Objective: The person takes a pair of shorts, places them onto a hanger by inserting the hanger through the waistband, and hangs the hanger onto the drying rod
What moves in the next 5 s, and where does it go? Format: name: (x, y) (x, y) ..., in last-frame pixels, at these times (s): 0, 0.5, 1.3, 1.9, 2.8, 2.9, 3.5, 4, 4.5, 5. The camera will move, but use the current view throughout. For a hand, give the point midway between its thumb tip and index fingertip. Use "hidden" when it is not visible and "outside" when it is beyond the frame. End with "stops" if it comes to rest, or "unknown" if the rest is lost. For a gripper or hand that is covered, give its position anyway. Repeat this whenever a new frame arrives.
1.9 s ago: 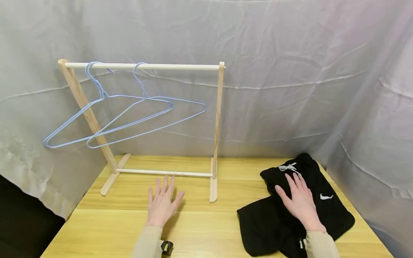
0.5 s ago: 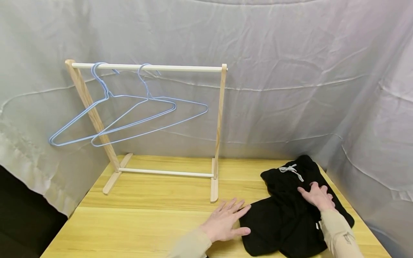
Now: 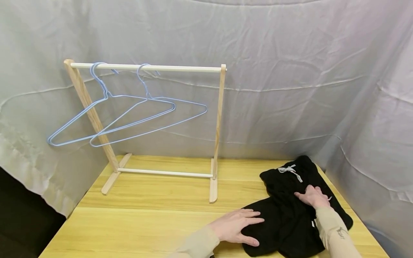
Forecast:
black shorts with white drawstring: (294, 205) (294, 204) (281, 198) (251, 202) (252, 205) (252, 206) (252, 206) (238, 194) (225, 218) (226, 218)
left hand: (262, 232) (257, 231) (234, 198) (193, 179) (230, 199) (231, 199) (221, 197) (194, 167) (175, 193) (197, 183)
right hand: (302, 193) (301, 192) (291, 179) (262, 188) (282, 179) (283, 179) (283, 186) (276, 169) (256, 196) (259, 198)

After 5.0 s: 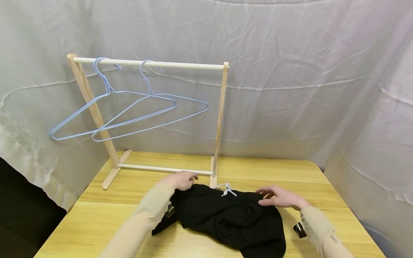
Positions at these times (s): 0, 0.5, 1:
left hand: (198, 180) (197, 188) (192, 183)
right hand: (258, 196) (256, 199) (261, 185)

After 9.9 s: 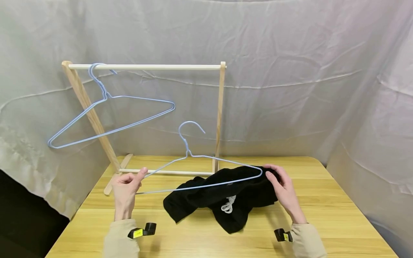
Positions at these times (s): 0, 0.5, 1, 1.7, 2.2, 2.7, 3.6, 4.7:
black shorts with white drawstring: (225, 193) (224, 193) (225, 193) (227, 198) (228, 198) (229, 198) (229, 203) (232, 200)
light blue wire hanger: (190, 158) (202, 161) (216, 163) (238, 167) (240, 167) (244, 169) (246, 173) (264, 160)
left hand: (144, 178) (155, 178) (167, 178) (188, 179) (190, 181) (192, 183) (191, 171) (223, 214)
right hand: (267, 169) (268, 169) (270, 167) (262, 169) (264, 168) (264, 168) (256, 177) (273, 169)

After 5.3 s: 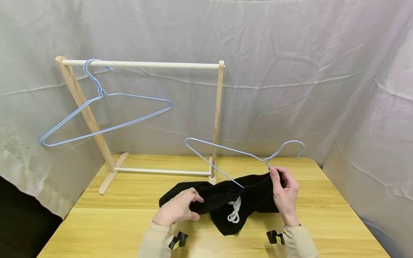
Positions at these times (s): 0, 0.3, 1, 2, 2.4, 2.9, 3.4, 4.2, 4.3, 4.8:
light blue wire hanger: (265, 161) (267, 160) (270, 161) (264, 166) (261, 170) (252, 178) (235, 178) (230, 175) (229, 173) (225, 169)
left hand: (202, 211) (196, 210) (190, 191) (182, 176) (184, 176) (191, 179) (202, 179) (206, 183) (204, 182) (199, 179)
right hand: (273, 169) (274, 170) (278, 171) (274, 175) (272, 179) (262, 183) (246, 182) (250, 179) (252, 179) (255, 177)

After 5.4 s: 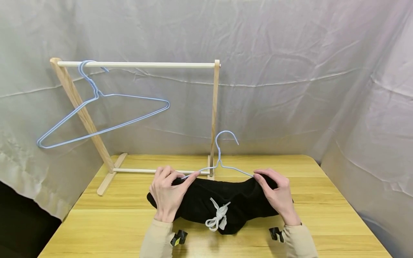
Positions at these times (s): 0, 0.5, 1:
left hand: (193, 177) (198, 172) (209, 170)

